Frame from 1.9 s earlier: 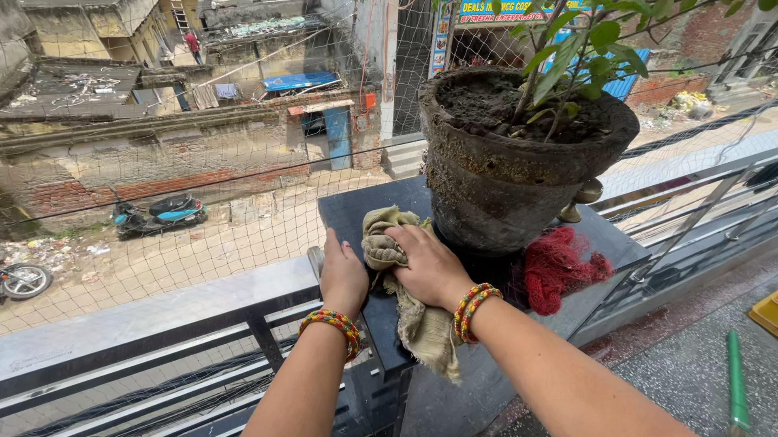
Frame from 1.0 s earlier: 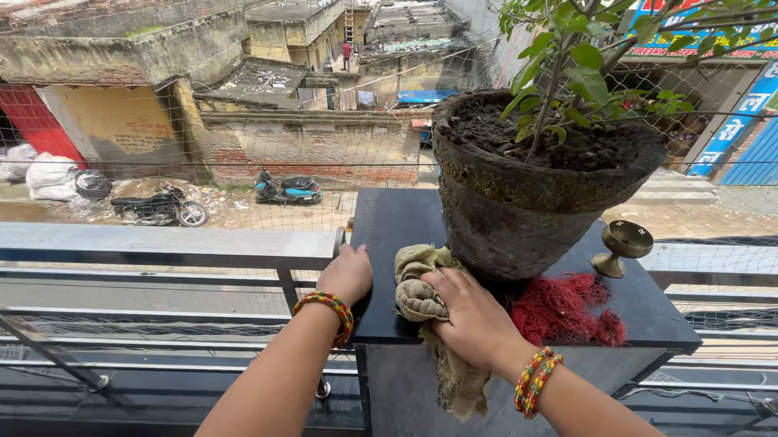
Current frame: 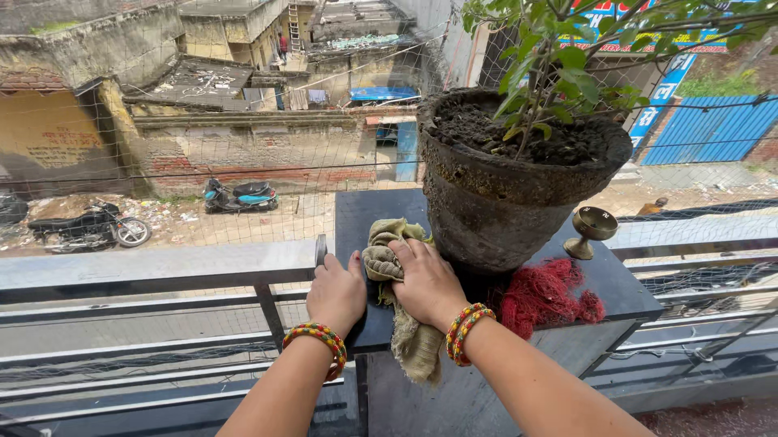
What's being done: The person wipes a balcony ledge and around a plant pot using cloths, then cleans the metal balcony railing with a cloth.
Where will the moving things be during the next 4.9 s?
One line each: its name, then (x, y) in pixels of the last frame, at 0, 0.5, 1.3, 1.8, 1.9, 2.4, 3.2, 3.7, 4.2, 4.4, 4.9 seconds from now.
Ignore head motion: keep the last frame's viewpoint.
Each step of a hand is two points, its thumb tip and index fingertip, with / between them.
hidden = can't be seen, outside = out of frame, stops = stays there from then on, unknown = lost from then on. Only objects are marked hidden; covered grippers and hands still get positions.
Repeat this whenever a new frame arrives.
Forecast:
beige cloth rag: (401, 291) (390, 279) (384, 273) (381, 273) (377, 275) (381, 279) (389, 277) stops
red mesh scrubber: (545, 295) (545, 295) (507, 279) (499, 274) (507, 268) (521, 262) (529, 258) (513, 274) (518, 269) (542, 258) (577, 269)
left hand: (355, 255)/(333, 266) (398, 269)/(376, 218) (407, 289)/(401, 258) (403, 283)/(397, 250) (404, 287)/(399, 245) (410, 291)/(401, 253) (419, 285)/(405, 250) stops
right hand: (399, 280)/(393, 242) (433, 256)/(437, 238) (486, 301)/(491, 280) (491, 307)/(486, 285) (502, 292)/(495, 276) (512, 277)/(511, 266) (528, 279)/(523, 270) (530, 298)/(520, 282) (520, 299)/(511, 283) (549, 278)/(542, 264) (606, 248)/(578, 245)

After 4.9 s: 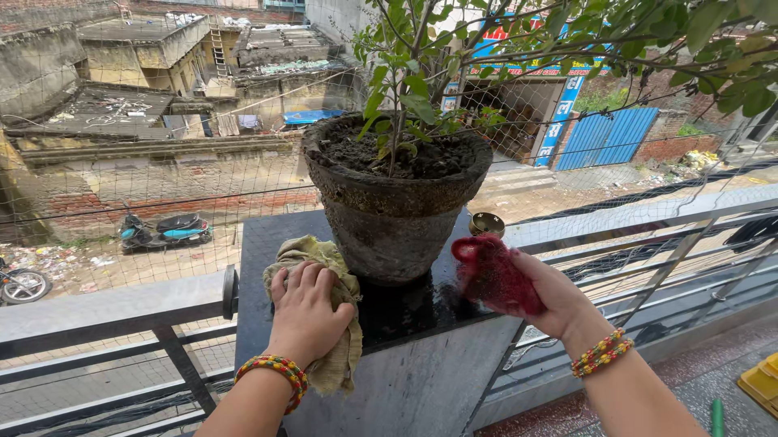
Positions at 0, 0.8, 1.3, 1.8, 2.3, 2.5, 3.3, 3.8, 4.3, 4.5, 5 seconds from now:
red mesh scrubber: (494, 276) (443, 289) (444, 271) (436, 277) (433, 283) (432, 292) (428, 293) (421, 308) (458, 283) (457, 281) (443, 289)
right hand: (513, 254)/(492, 253) (472, 304)/(462, 289) (461, 283)/(454, 270) (463, 284)/(454, 276) (458, 290)/(446, 275) (462, 298)/(450, 286) (465, 294)/(451, 284) (460, 312)/(444, 301) (486, 294)/(477, 283) (480, 298)/(474, 287) (468, 308)/(455, 287)

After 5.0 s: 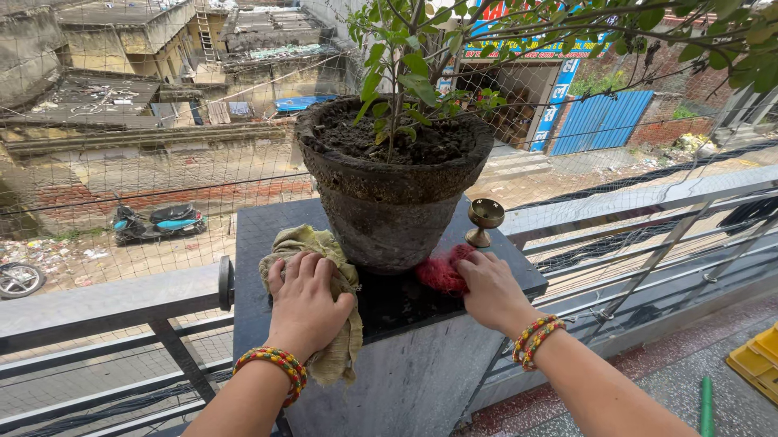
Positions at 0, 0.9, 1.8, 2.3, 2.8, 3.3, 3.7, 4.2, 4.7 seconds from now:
red mesh scrubber: (445, 271) (418, 278) (395, 292) (393, 292) (387, 293) (381, 299) (416, 280) hidden hidden
left hand: (345, 293)/(329, 266) (348, 294)/(330, 265) (347, 295)/(332, 267) (346, 294)/(333, 269) (347, 292)/(333, 269) (346, 292)/(331, 268) (349, 289)/(334, 265) (482, 267)/(484, 250) (488, 224)/(488, 220)
right hand: (470, 289)/(458, 269) (438, 292)/(433, 270) (418, 312)/(412, 285) (413, 317)/(405, 289) (406, 318)/(401, 291) (395, 330)/(391, 302) (427, 306)/(427, 284) (468, 286)/(461, 273) (467, 283)/(461, 267)

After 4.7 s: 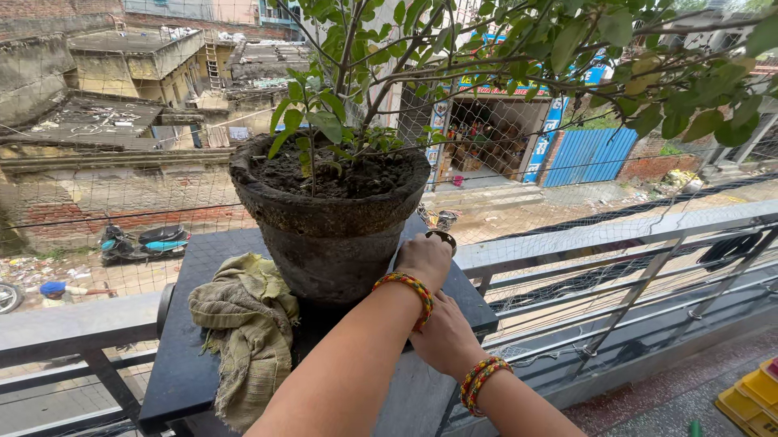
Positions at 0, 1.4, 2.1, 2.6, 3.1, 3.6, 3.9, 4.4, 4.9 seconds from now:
beige cloth rag: (247, 325) (247, 325) (247, 325) (247, 325) (247, 325) (239, 305) (238, 308) (249, 307) (247, 308)
red mesh scrubber: hidden (402, 286) (401, 286) (401, 289) (396, 288) (423, 289) (378, 309) (371, 320) (402, 302)
small brass oil lamp: (440, 245) (191, 248) (213, 261) (211, 257) (209, 259) stops
left hand: (439, 260)/(439, 256) (200, 270)/(183, 261) (190, 279)/(204, 276) (197, 274)/(201, 262) (242, 264)/(236, 258) (306, 329)/(296, 302) (304, 328)/(293, 307) (304, 325)/(294, 309) (300, 326)/(289, 313)
right hand: (409, 323)/(405, 305) (391, 302)/(406, 290) (391, 302)/(406, 291) (390, 303)/(407, 291) (395, 303)/(398, 282) (431, 302)/(427, 287) (388, 333)/(388, 311) (381, 340)/(377, 314) (412, 320)/(412, 301)

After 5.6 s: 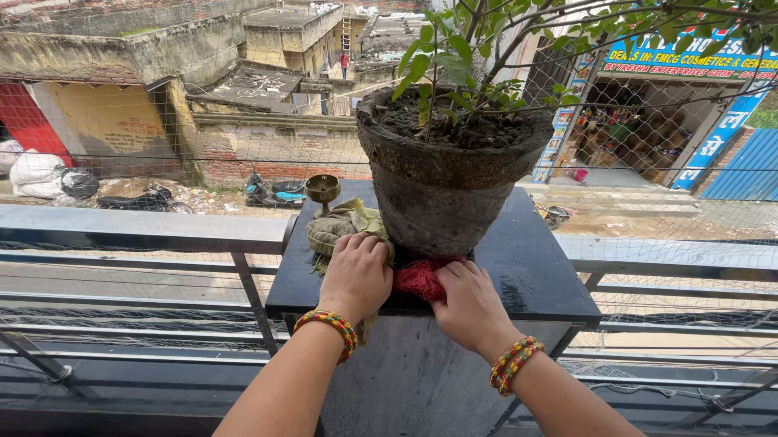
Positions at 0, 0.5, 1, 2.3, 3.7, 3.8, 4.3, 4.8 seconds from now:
red mesh scrubber: (424, 278) (429, 279) (475, 264) (444, 283) (518, 273) (511, 265) (507, 270) (523, 261)
right hand: (435, 298)/(438, 282) (443, 298)/(446, 283) (473, 285)/(482, 274) (454, 312)/(459, 285) (547, 280)/(533, 267) (543, 271)/(526, 261) (543, 271)/(528, 264) (556, 265)/(541, 257)

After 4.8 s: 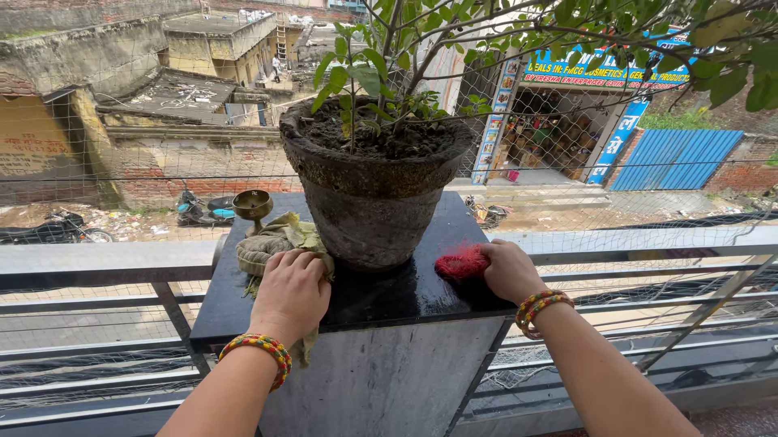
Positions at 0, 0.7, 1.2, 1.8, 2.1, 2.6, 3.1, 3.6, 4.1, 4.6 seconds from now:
beige cloth rag: (282, 251) (280, 255) (281, 252) (281, 252) (281, 254) (282, 255) (282, 257) (278, 256) (271, 252) (265, 257)
red mesh scrubber: (462, 262) (363, 294) (439, 268) (392, 277) (396, 278) (359, 312) (347, 296) (355, 296) (388, 287) (392, 286)
right hand: (491, 263)/(478, 257) (405, 300)/(391, 289) (466, 279)/(459, 269) (403, 294)/(401, 284) (418, 295)/(412, 279) (378, 322)/(370, 294) (363, 316)/(358, 294) (372, 309)/(369, 295) (405, 306)/(404, 286) (407, 298)/(406, 284)

